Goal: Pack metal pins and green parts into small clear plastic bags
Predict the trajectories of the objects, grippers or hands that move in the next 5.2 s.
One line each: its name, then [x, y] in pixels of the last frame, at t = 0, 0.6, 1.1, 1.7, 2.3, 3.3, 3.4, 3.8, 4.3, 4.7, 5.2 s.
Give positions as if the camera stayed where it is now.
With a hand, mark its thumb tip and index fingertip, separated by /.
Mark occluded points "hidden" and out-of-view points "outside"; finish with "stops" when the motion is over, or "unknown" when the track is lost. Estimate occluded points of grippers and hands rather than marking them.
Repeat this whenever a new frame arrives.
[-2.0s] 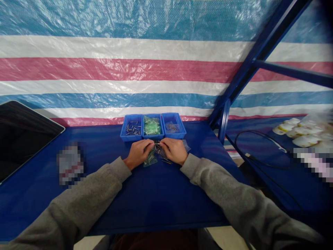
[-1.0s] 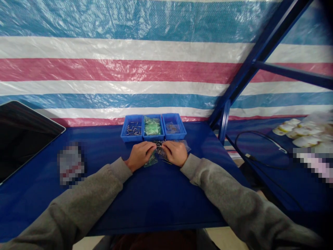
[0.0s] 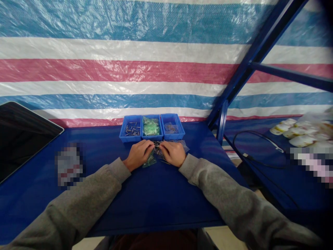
small clear bag of green parts: [149, 162] [149, 162] [149, 162] [149, 162] [149, 162] [147, 160] [147, 159] [148, 156] [152, 149] [154, 146] [154, 145]
bunch of metal pins: [156, 147] [156, 146] [144, 148] hidden hidden hidden hidden hidden hidden hidden hidden
left hand: [154, 147]/[155, 148] [154, 148]/[154, 148] [151, 146]/[152, 146] [152, 147]/[154, 146] [141, 132]/[143, 131] [144, 143]/[149, 143] [143, 142]/[149, 143] [147, 144]/[151, 145] [148, 145]/[153, 145] [153, 149]/[154, 146] [152, 148]/[150, 147]
right hand: [161, 148]/[160, 149] [160, 148]/[159, 149] [160, 148]/[161, 151] [161, 147]/[161, 150] [161, 147]/[161, 150] [154, 164]/[153, 155] [153, 166]/[151, 157] [154, 163]/[151, 160] [159, 152]/[156, 151] [162, 148]/[159, 145] [161, 149]/[160, 149]

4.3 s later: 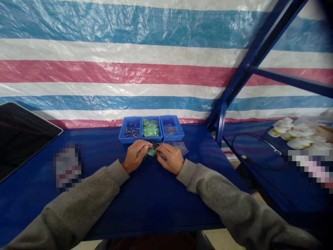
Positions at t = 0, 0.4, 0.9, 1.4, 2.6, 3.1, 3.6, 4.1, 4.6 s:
left hand: [147, 147]/[153, 147] [152, 151]/[153, 148] [151, 150]/[150, 149] [150, 150]/[150, 148] [146, 146]/[149, 143] [153, 151]/[152, 148] stops
right hand: [158, 154]/[155, 152] [161, 150]/[158, 146] [160, 150]/[160, 151] [162, 149]/[161, 152] [160, 154]/[156, 152] [160, 151]/[159, 149] [159, 152]/[160, 155] [159, 151]/[158, 152] [161, 151]/[159, 151]

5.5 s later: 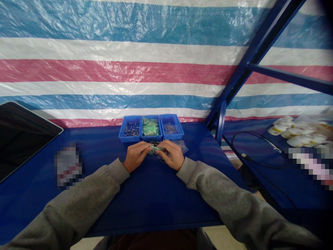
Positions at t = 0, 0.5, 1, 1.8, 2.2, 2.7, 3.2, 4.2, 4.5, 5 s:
small clear bag of green parts: [154, 148] [154, 146] [153, 146] [152, 146] [154, 147] [155, 146] [153, 146] [153, 145] [152, 145] [150, 129]
left hand: [150, 149]/[154, 148] [150, 149]/[153, 144] [150, 148]/[150, 141] [148, 147]/[151, 146] [150, 147]/[152, 145] [149, 147]/[152, 145] [148, 147]/[150, 140] [148, 149]/[153, 146] [146, 146]/[150, 142] [150, 132]/[152, 132]
right hand: [158, 151]/[156, 150] [163, 149]/[157, 142] [162, 149]/[159, 142] [164, 151]/[156, 145] [162, 151]/[157, 145] [166, 144]/[161, 141] [161, 149]/[158, 144] [162, 148]/[157, 145] [164, 149]/[159, 142] [165, 148]/[158, 146]

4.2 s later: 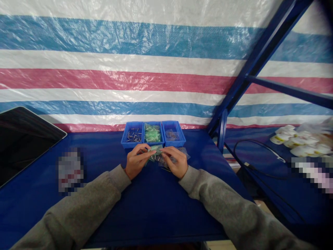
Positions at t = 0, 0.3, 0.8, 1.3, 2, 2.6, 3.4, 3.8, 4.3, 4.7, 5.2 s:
small clear bag of green parts: [156, 151] [155, 152] [153, 135] hidden hidden hidden hidden hidden hidden hidden hidden
bunch of metal pins: hidden hidden hidden hidden hidden hidden [141, 155] [146, 154] [149, 156] [150, 157] [153, 154]
left hand: [150, 156]/[156, 152] [148, 153]/[153, 148] [153, 138]/[155, 138] [158, 145]/[159, 142] [156, 148]/[158, 142] [157, 149]/[158, 144] [147, 151]/[151, 150] [153, 152]/[155, 149] [156, 155]/[157, 154] [157, 157]/[158, 155] [154, 155]/[155, 155]
right hand: [165, 155]/[160, 151] [166, 156]/[161, 149] [167, 155]/[161, 152] [167, 155]/[160, 154] [163, 166]/[165, 162] [164, 170]/[161, 164] [161, 159]/[159, 158] [163, 152]/[161, 152] stops

